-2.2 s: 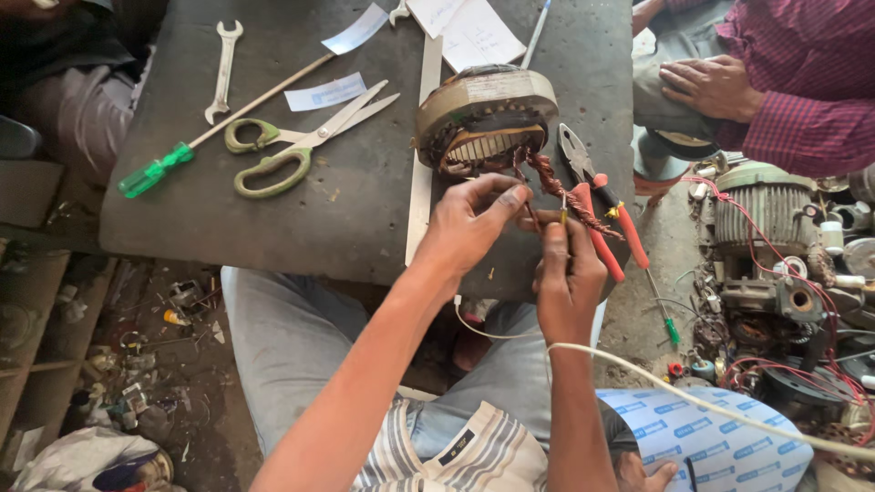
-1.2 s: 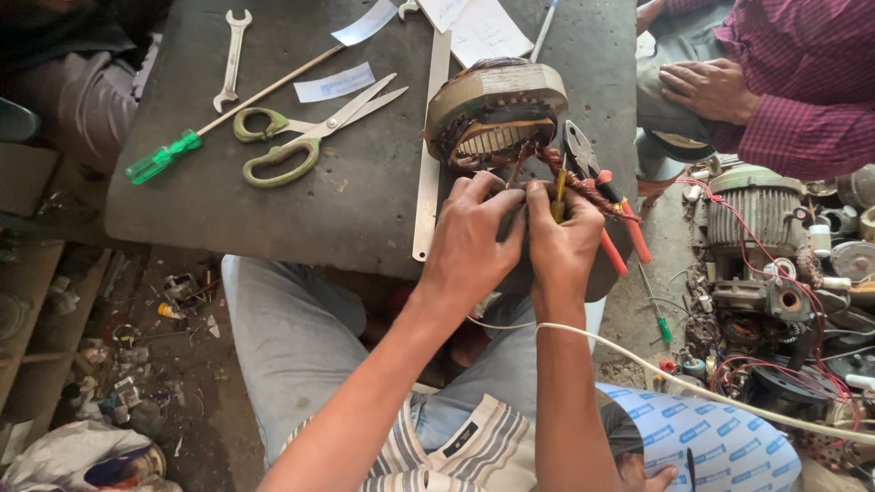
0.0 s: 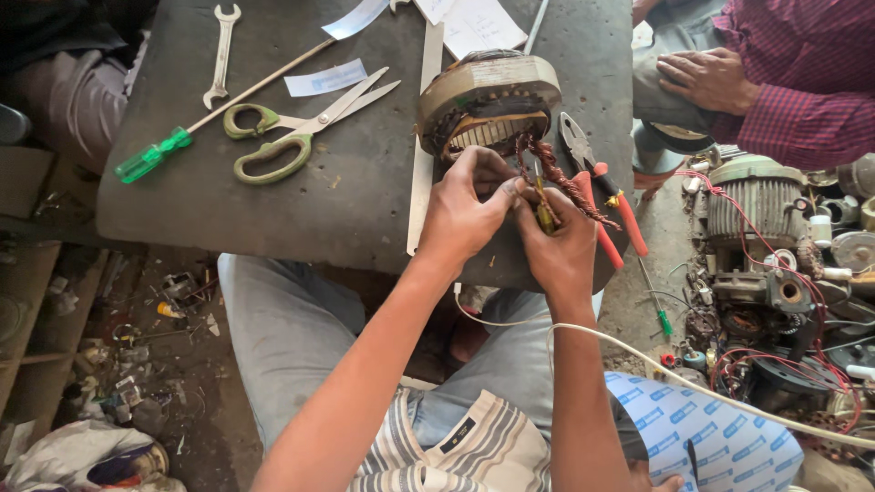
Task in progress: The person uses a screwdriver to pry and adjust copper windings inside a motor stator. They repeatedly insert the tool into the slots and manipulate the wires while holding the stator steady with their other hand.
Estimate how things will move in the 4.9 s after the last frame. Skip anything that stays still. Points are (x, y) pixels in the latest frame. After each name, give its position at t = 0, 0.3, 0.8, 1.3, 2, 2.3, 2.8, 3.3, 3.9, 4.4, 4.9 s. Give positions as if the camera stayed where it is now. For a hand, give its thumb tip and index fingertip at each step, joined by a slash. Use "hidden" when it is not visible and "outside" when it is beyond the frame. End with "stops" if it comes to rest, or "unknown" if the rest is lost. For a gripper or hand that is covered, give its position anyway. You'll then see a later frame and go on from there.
small yellow-handled screwdriver: (543, 208) (537, 209) (550, 224) (544, 214) (559, 206) (554, 207) (549, 217) (545, 232) (527, 231) (570, 215) (571, 213)
left hand: (517, 184)/(508, 173) (515, 175)/(513, 164) (518, 177)/(501, 166) (509, 153)/(509, 175) (515, 193)/(516, 161) (520, 195)/(519, 164) (521, 196)/(518, 163) (515, 198)/(502, 172) (502, 169)/(503, 149) (526, 193)/(523, 163) (526, 197)/(526, 167)
right hand: (519, 203)/(524, 196) (513, 205)/(520, 203) (523, 211)/(531, 202) (509, 203)/(525, 204) (533, 191)/(532, 195) (529, 194)/(530, 200) (521, 207)/(524, 209) (493, 236)/(523, 202) (509, 213)/(521, 199) (542, 200)/(535, 201) (535, 209)/(525, 205)

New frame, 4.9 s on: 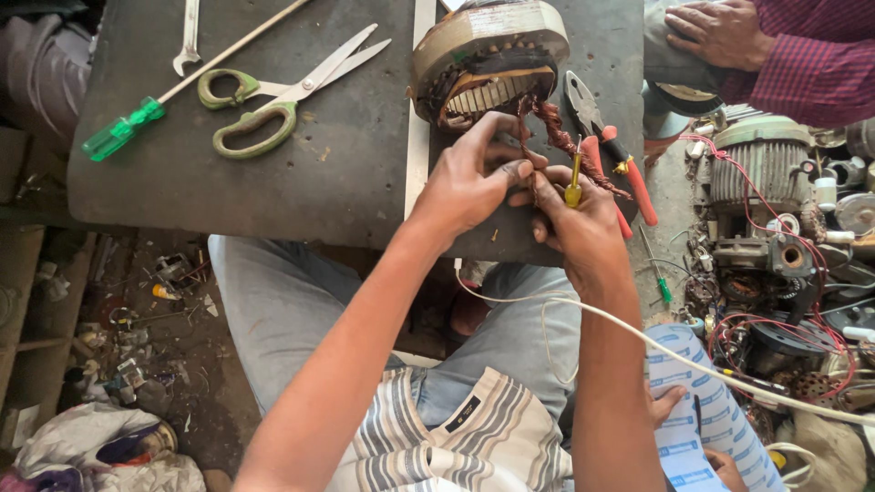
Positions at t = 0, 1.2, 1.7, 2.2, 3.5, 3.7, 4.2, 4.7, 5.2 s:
small yellow-handled screwdriver: (574, 182) (562, 204) (573, 176) (528, 211) (535, 173) (532, 172) (532, 172) (524, 157) (515, 172)
motor stator with copper windings: (488, 63) (488, 63) (488, 63) (488, 63) (512, 78) (511, 77) (514, 74) (516, 70) (505, 76)
left hand: (527, 166)/(527, 134) (527, 154)/(522, 150) (526, 160)/(522, 156) (527, 162)/(521, 157) (488, 146)/(457, 39) (492, 143)/(459, 38) (493, 145)/(461, 35) (489, 135)/(459, 38) (479, 136)/(447, 42)
right hand: (537, 178)/(526, 174) (537, 175)/(540, 169) (541, 173)/(527, 174) (522, 188)/(536, 178) (525, 175)/(532, 153) (521, 171)/(529, 148) (521, 167)/(530, 152) (515, 162)/(526, 136) (508, 169)/(517, 150)

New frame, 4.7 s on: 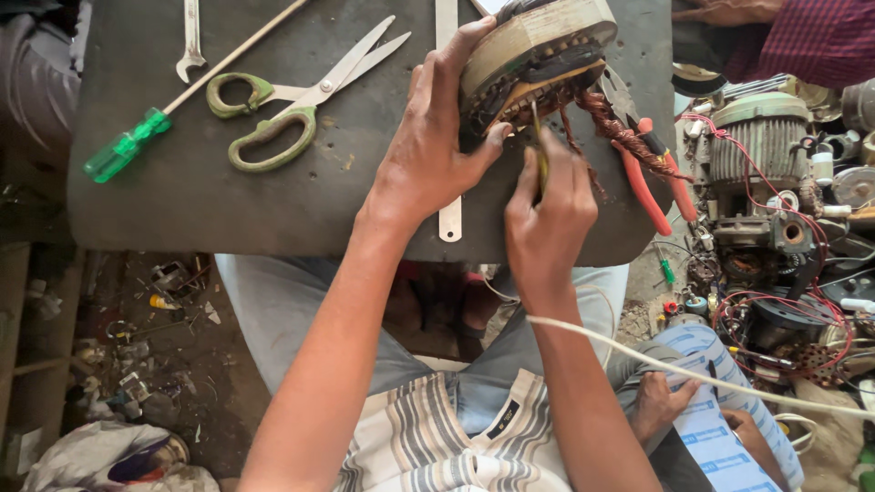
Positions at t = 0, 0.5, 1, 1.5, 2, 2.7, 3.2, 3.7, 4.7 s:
small yellow-handled screwdriver: (540, 150) (531, 167) (524, 150) (529, 168) (526, 162) (531, 163) (527, 149) (596, 164) (614, 124)
motor stator with copper windings: (536, 61) (525, 68) stops
left hand: (503, 129)/(474, 29) (492, 130)/(461, 34) (486, 128)/(453, 34) (483, 135)/(449, 41) (485, 133)/(449, 40) (480, 133)/(448, 33) (489, 128)/(459, 27) (485, 121)/(455, 45) (551, 132)/(555, 132)
right hand: (531, 156)/(542, 129) (523, 164)/(533, 144) (517, 152)/(527, 127) (520, 164)/(528, 143) (516, 157)/(526, 133) (515, 151)/(534, 131) (514, 132)/(531, 139) (586, 149)/(601, 136) (600, 120)/(612, 115)

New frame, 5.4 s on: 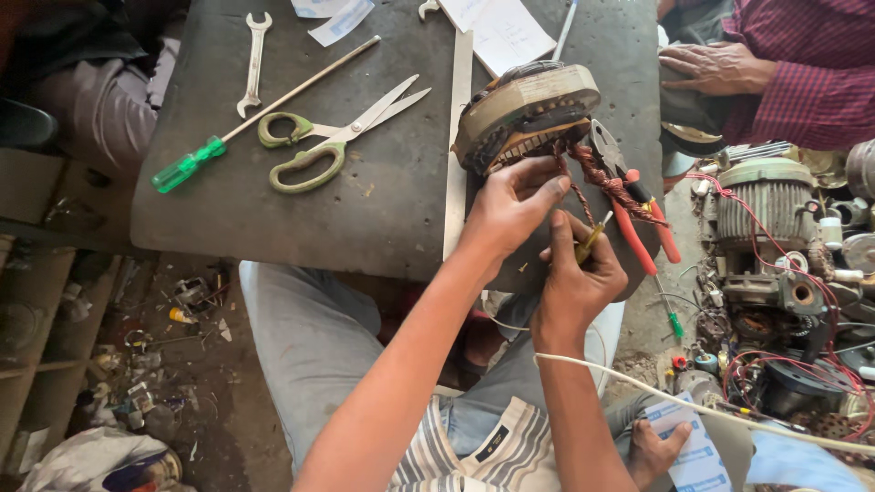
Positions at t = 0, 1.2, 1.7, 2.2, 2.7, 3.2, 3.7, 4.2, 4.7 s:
small yellow-handled screwdriver: (591, 241) (601, 259) (597, 246) (608, 285) (603, 226) (561, 255) (574, 241) (566, 266) (567, 267)
left hand: (564, 181)/(564, 166) (566, 194)/(564, 175) (563, 197)/(559, 169) (561, 197)/(564, 169) (557, 193)/(563, 167) (557, 192)/(563, 164) (552, 193)/(547, 171) (519, 187)/(525, 169) (508, 165)/(519, 168)
right hand: (557, 219)/(560, 216) (567, 223)/(565, 218) (583, 215)/(592, 217) (594, 229)/(606, 222) (567, 218)/(551, 227) (552, 229)/(572, 219) (560, 222)/(570, 221) (556, 240)/(564, 242) (555, 243)/(563, 245)

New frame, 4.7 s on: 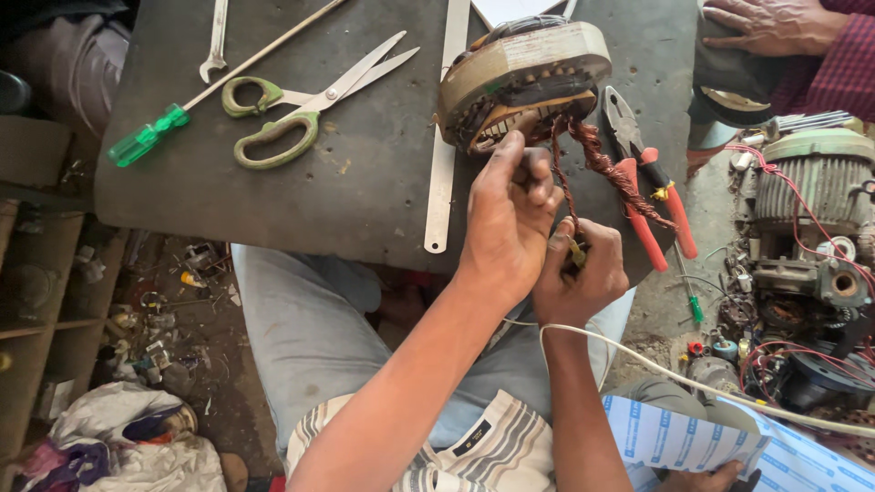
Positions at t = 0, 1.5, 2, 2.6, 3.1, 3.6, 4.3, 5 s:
small yellow-handled screwdriver: (576, 250) (562, 181) (604, 200) (576, 233) (615, 220) (601, 230) (613, 228) (623, 252)
left hand: (513, 136)/(526, 139) (538, 191)/(546, 167) (561, 155)/(583, 136) (588, 159)/(587, 151) (573, 165)/(580, 148) (569, 186)/(576, 144) (574, 187)/(578, 149) (567, 189)/(574, 150)
right hand: (564, 224)/(573, 226) (564, 178)/(556, 141) (597, 177)/(602, 161) (568, 199)/(579, 191) (601, 181)/(611, 177) (573, 204)/(576, 200) (599, 196)/(604, 197) (596, 234)/(590, 238)

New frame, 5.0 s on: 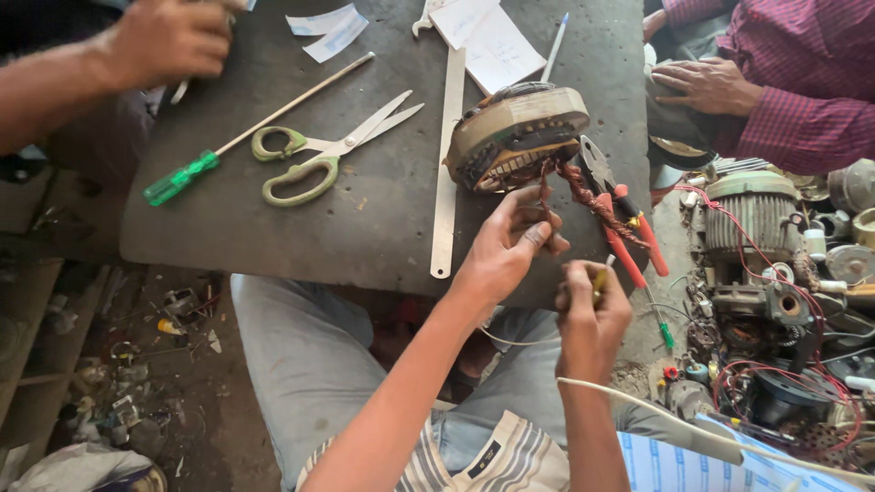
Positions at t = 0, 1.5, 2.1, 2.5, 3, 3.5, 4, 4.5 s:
small yellow-handled screwdriver: (600, 279) (602, 261) (532, 226) (545, 223) (536, 213) (533, 220) stops
motor stator with copper windings: (515, 137) (531, 131) stops
left hand: (548, 224)/(551, 191) (493, 187)/(475, 109) stops
right hand: (576, 264)/(570, 268) (594, 224)/(595, 227) (521, 234)/(536, 201) (535, 222)/(540, 195) (531, 225)/(533, 192) (525, 221)/(531, 195) (525, 219)/(531, 191) (529, 223)/(537, 200)

